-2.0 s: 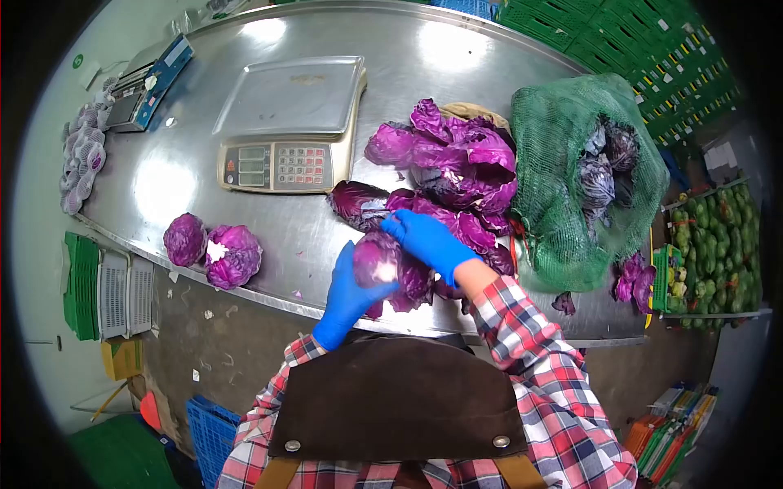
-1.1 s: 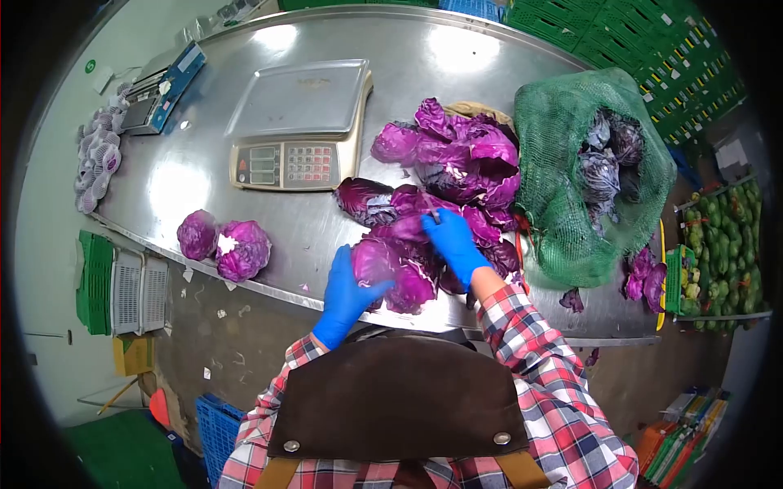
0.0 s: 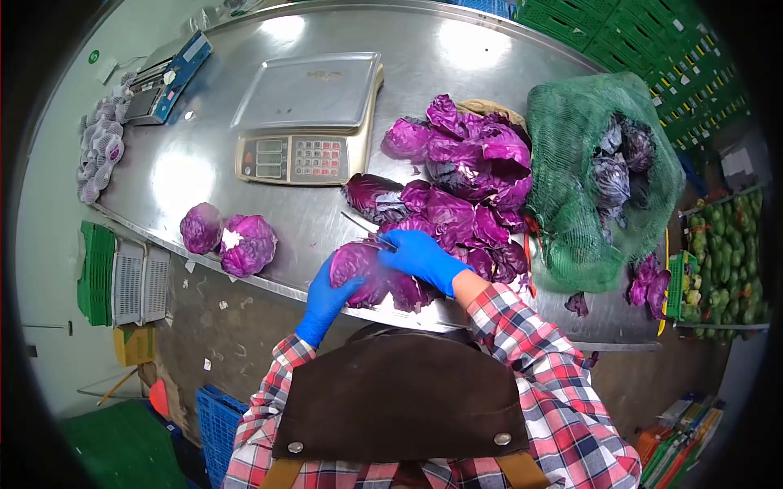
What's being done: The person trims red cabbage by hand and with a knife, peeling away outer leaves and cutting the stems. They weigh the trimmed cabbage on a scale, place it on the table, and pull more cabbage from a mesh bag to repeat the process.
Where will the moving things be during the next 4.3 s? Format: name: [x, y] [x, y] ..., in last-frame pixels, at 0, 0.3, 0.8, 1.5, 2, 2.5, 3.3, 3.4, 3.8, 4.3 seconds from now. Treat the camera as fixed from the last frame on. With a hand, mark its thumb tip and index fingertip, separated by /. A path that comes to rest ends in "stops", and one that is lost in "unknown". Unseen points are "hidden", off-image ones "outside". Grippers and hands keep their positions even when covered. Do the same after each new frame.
peeled red cabbage: [358, 274] [355, 272] [359, 269] [376, 247] [383, 252] [378, 258] [386, 252] [388, 252] [395, 256] [395, 267]
curved knife: [371, 232] [444, 204] [402, 218] [394, 226] [389, 231] [429, 208] [416, 218] [414, 220] [407, 226] [416, 228]
left hand: [362, 279]/[342, 254] [327, 279]/[333, 260] [326, 263]/[370, 255] [392, 269]/[347, 230] [401, 269]/[356, 232] [379, 282]/[351, 242] [405, 273]/[366, 238] [411, 273]/[367, 237] [408, 285]/[370, 237] [410, 300]/[381, 243]
right hand: [379, 257]/[384, 242] [439, 233]/[434, 223] [388, 248]/[383, 230] [396, 252]/[400, 222] [400, 247]/[405, 227] [429, 213]/[423, 229] [403, 252]/[408, 217] [403, 248]/[408, 220] [404, 257]/[403, 222] [415, 253]/[416, 230]

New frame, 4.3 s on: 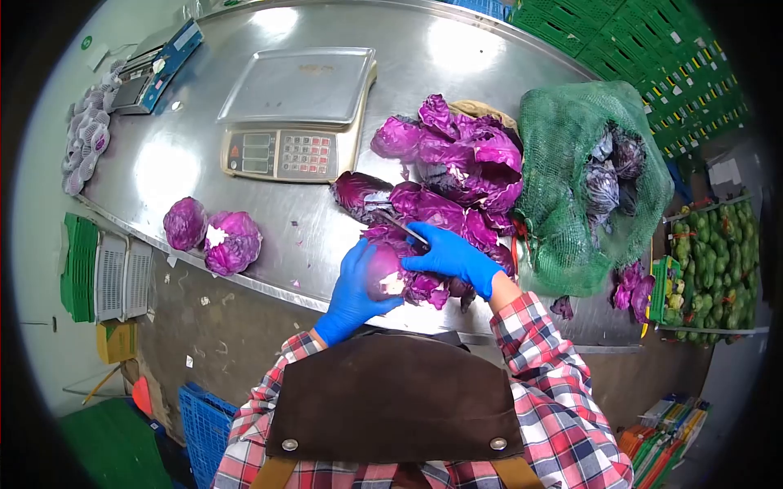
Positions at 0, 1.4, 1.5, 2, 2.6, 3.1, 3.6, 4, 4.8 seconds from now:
peeled red cabbage: [384, 269] [376, 272] [375, 268] [351, 271] [346, 284] [321, 220] [310, 92] [318, 95] [318, 95]
curved knife: [406, 230] hidden hidden hidden [425, 205] [400, 199] [390, 278] [366, 284] [430, 277]
peeled red cabbage with white stem: [231, 242] [231, 242] [231, 242] [231, 242] [231, 242] [231, 242] [231, 242] [231, 243] [173, 215]
left hand: [399, 303]/[370, 245] [387, 293]/[363, 243] [384, 287]/[359, 244] [349, 290]/[327, 252] [356, 304]/[328, 261] [287, 222]/[305, 199] [328, 95]/[288, 76] [290, 250]/[276, 220] [265, 154]/[236, 137]
right hand: [405, 256]/[406, 232] [388, 272]/[385, 248] [401, 257]/[405, 245] [397, 264]/[415, 231] [418, 229]/[417, 234] [386, 231]/[383, 210] [387, 292]/[387, 289] [362, 296]/[369, 295] [431, 298]/[430, 302]

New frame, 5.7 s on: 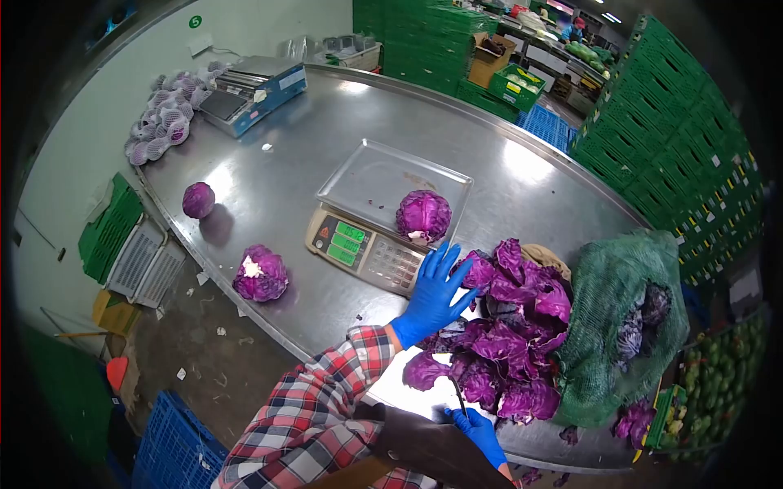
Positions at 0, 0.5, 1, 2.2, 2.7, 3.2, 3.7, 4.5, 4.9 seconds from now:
peeled red cabbage: [423, 216] [423, 216] [423, 216] [307, 319] [393, 359] stops
curved knife: [460, 399] [458, 399] [459, 402] hidden [601, 447] [616, 406] [631, 358] [625, 398] [633, 413]
pile of purple cabbage leaves: [509, 331] [509, 331] [509, 331] [509, 331] [586, 371] [586, 359] [600, 370] [555, 407] [551, 394]
tan cloth: [546, 258] [546, 258] [546, 258] [546, 258] [546, 258] [546, 258] [546, 258] [553, 348] [560, 204]
green mesh bag of cabbages: [624, 325] [624, 325] [624, 325] [624, 325] [624, 325] [625, 327] [636, 309] [636, 318] [636, 318]
left hand: [473, 292]/[471, 259] [468, 293]/[471, 264] [490, 279]/[491, 245] [371, 328]/[357, 306] [604, 401]/[627, 370] [607, 388]/[630, 369] [633, 334]/[637, 312] [584, 357]/[574, 344] [607, 219]/[591, 211]
right hand: [455, 413]/[449, 416] [453, 414]/[448, 417] [454, 417]/[447, 418] [444, 410]/[440, 394] [585, 453]/[584, 451] [610, 401]/[619, 398] [618, 363]/[621, 365] [613, 403]/[612, 404] [620, 416]/[619, 418]

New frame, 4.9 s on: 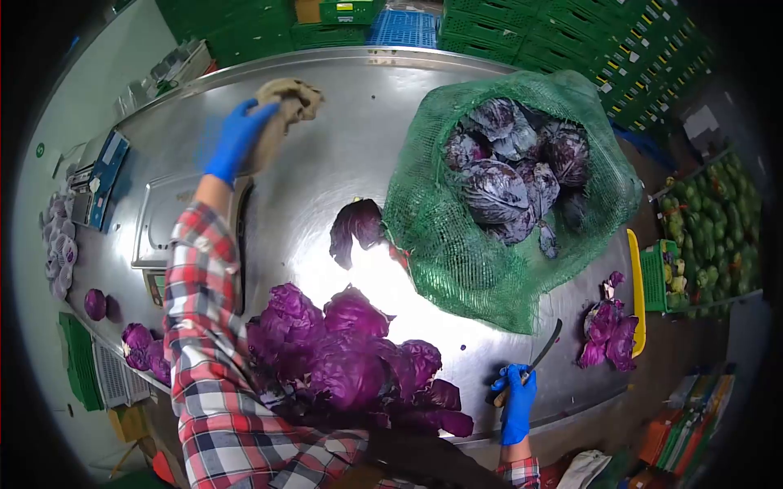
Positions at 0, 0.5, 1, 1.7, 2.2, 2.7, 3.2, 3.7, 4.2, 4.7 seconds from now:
curved knife: [540, 357] [490, 383] [394, 390] [474, 388] [648, 325] [486, 393] [534, 359] [525, 333] [517, 311] [491, 352]
pile of purple cabbage leaves: [349, 361] [335, 383] [353, 370] [412, 367] [531, 354] [590, 340] stops
dark outer cabbage leaf: [357, 229] [315, 325] [160, 254] [160, 254] [160, 254] [160, 254] [225, 267] [505, 283] [505, 283] [440, 338]
tan cloth: [281, 112] [226, 146] stops
green mesh bag of cabbages: [508, 193] [508, 193] [508, 193] [508, 193] [508, 193] [508, 193] [508, 193] [439, 174] [420, 176] [418, 179]
small untrimmed red cabbage: hidden hidden hidden hidden hidden [405, 210] [405, 210] [405, 210] [405, 210] [378, 301]
left hand: [275, 103]/[269, 105] [322, 353]/[331, 321] [293, 352]/[279, 332] [340, 363]/[324, 343] [565, 343]/[568, 314] [333, 352]/[308, 334] [241, 294]/[236, 282] [422, 300]/[417, 263] [317, 287]/[315, 279] [384, 335]/[358, 300]
right hand: [512, 368]/[512, 370] [461, 406]/[459, 396] [383, 393]/[377, 363] [456, 383]/[463, 350] [644, 324]/[644, 313] [490, 422]/[475, 413] [517, 377]/[517, 363] [514, 307]/[525, 298] [507, 312]/[513, 309] [469, 370]/[470, 363]

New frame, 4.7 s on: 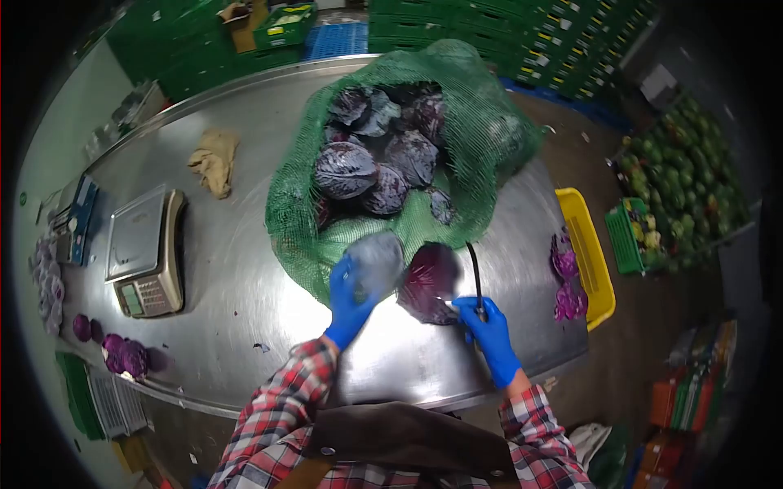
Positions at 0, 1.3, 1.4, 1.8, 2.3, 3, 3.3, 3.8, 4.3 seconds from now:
curved knife: [477, 287] [432, 237] [439, 218] [405, 184] [426, 170] [396, 225] [340, 330] [325, 364] [268, 351]
dark outer cabbage leaf: [431, 284] [455, 276] stops
small untrimmed red cabbage: [372, 264] [360, 224] [363, 236] [363, 246] stops
large untrimmed red cabbage: [344, 170] [344, 170] [344, 170] [344, 170] [344, 170] [334, 239] [301, 361] [288, 378] [129, 262]
left hand: [383, 292]/[356, 260] [334, 189]/[327, 196] [358, 212]/[340, 213] [360, 225]/[340, 205] [365, 209]/[354, 211] [326, 274]/[285, 214] [317, 387]/[267, 345] [303, 390]/[265, 361] [135, 267]/[115, 249]
right hand: [462, 306]/[461, 302] [412, 252]/[411, 243] [418, 232]/[417, 222] [391, 201]/[408, 176] [416, 184]/[421, 169] [379, 265]/[372, 222] [340, 363]/[329, 334] [323, 385]/[322, 375] [255, 368]/[258, 358]

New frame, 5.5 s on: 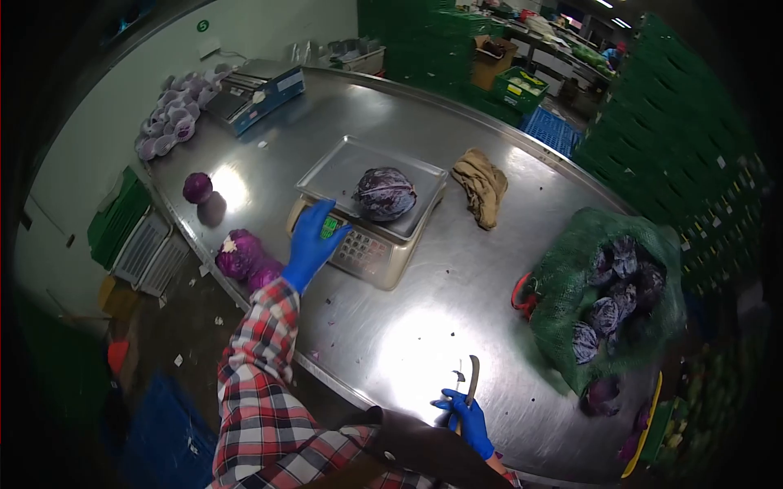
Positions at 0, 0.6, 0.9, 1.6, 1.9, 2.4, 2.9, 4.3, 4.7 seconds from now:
curved knife: [471, 389] [450, 390] [474, 391] hidden hidden hidden [470, 391] hidden hidden
large untrimmed red cabbage: [385, 194] [388, 191] [435, 278] [462, 378] [465, 380] [461, 378] [446, 388] [451, 386] [429, 392]
cabbage stem piece: hidden hidden hidden hidden hidden [471, 375] [516, 365] stops
left hand: [347, 230]/[332, 203] [400, 190]/[384, 163] [433, 295]/[430, 240] [461, 403]/[458, 352] [463, 405]/[466, 357] [464, 400]/[462, 354] [447, 403]/[434, 363] [455, 408]/[438, 367] [422, 409]/[414, 366]
right hand: [454, 403]/[445, 400] [431, 416]/[430, 412] [462, 404]/[458, 401] [477, 408]/[478, 403] [472, 407]/[473, 403] [468, 409]/[471, 404] [463, 416]/[469, 390] [461, 400]/[468, 379] [469, 378]/[473, 368]

